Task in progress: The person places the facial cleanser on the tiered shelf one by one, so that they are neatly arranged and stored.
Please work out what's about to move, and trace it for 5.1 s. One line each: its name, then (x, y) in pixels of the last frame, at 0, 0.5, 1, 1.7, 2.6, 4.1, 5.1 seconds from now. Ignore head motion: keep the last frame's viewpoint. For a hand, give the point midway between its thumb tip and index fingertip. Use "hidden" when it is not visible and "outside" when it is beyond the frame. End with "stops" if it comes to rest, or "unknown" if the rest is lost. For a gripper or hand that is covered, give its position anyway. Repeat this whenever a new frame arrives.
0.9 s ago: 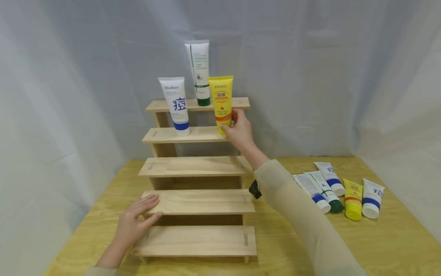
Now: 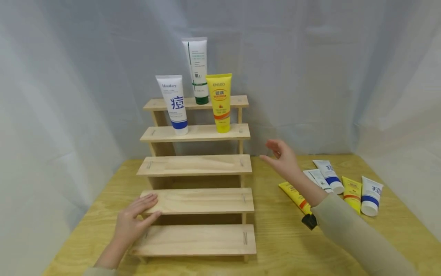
yellow facial cleanser tube: (298, 199) (298, 199) (298, 199) (299, 200) (298, 199) (296, 193) (293, 173)
right hand: (256, 149) (279, 172) (291, 190) (297, 198) (294, 200) (290, 198) (285, 178)

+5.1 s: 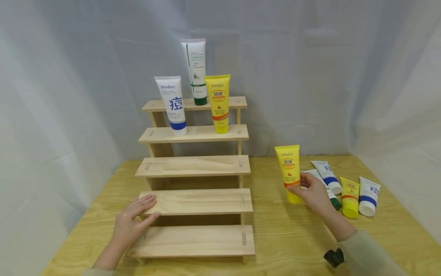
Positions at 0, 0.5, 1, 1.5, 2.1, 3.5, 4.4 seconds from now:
yellow facial cleanser tube: (290, 172) (285, 166) (277, 158) (263, 152) (237, 149) (177, 142) (174, 140)
right hand: (283, 178) (276, 172) (266, 165) (254, 161) (231, 159) (176, 150) (182, 151)

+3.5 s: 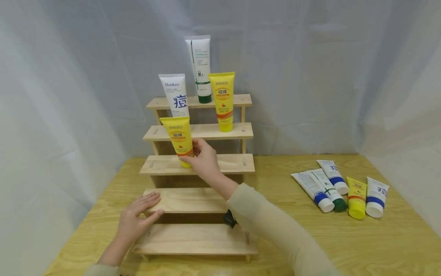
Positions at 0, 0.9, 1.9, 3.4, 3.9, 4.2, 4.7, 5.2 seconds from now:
white and blue cleanser tube: (312, 191) (312, 191) (312, 191) (312, 191) (307, 184) (307, 185) (308, 184) (297, 168)
right hand: (180, 149) (186, 150) (273, 172) (303, 190) (303, 191) (303, 192) (299, 182) (292, 166)

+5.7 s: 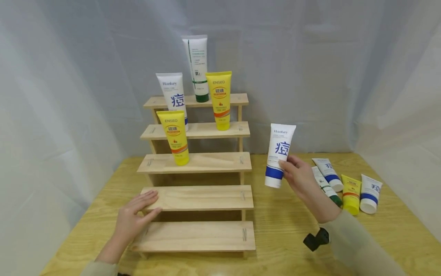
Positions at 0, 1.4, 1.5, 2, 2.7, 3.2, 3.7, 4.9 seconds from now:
white and blue cleanser tube: (279, 154) (228, 134) stops
right hand: (272, 156) (224, 137) (223, 138) (222, 138) (260, 154) (291, 168) (310, 176) (315, 188)

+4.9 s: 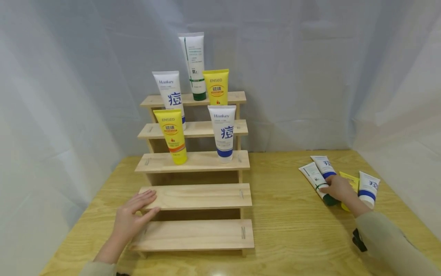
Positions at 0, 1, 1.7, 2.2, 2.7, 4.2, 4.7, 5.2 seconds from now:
white and green cleanser tube: (318, 182) (314, 180) (296, 171) (276, 172) (253, 170) (181, 172) (173, 176) (169, 178)
right hand: (314, 185) (310, 185) (291, 179) (272, 180) (249, 181) (181, 182) (173, 183) (170, 186)

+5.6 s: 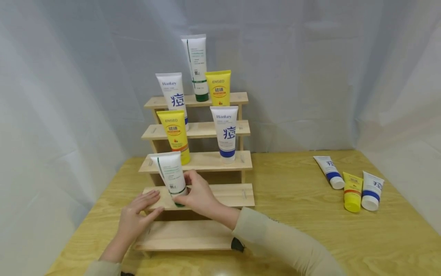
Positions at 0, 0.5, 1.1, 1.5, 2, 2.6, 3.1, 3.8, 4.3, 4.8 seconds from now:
white and blue cleanser tube: (329, 171) (329, 171) (329, 171) (329, 171) (329, 171) (329, 171) (327, 170) (325, 168) (325, 167) (319, 167)
right hand: (173, 186) (191, 183) (249, 181) (284, 183) (313, 172) (326, 165) (327, 169) (320, 174) (318, 174) (314, 171)

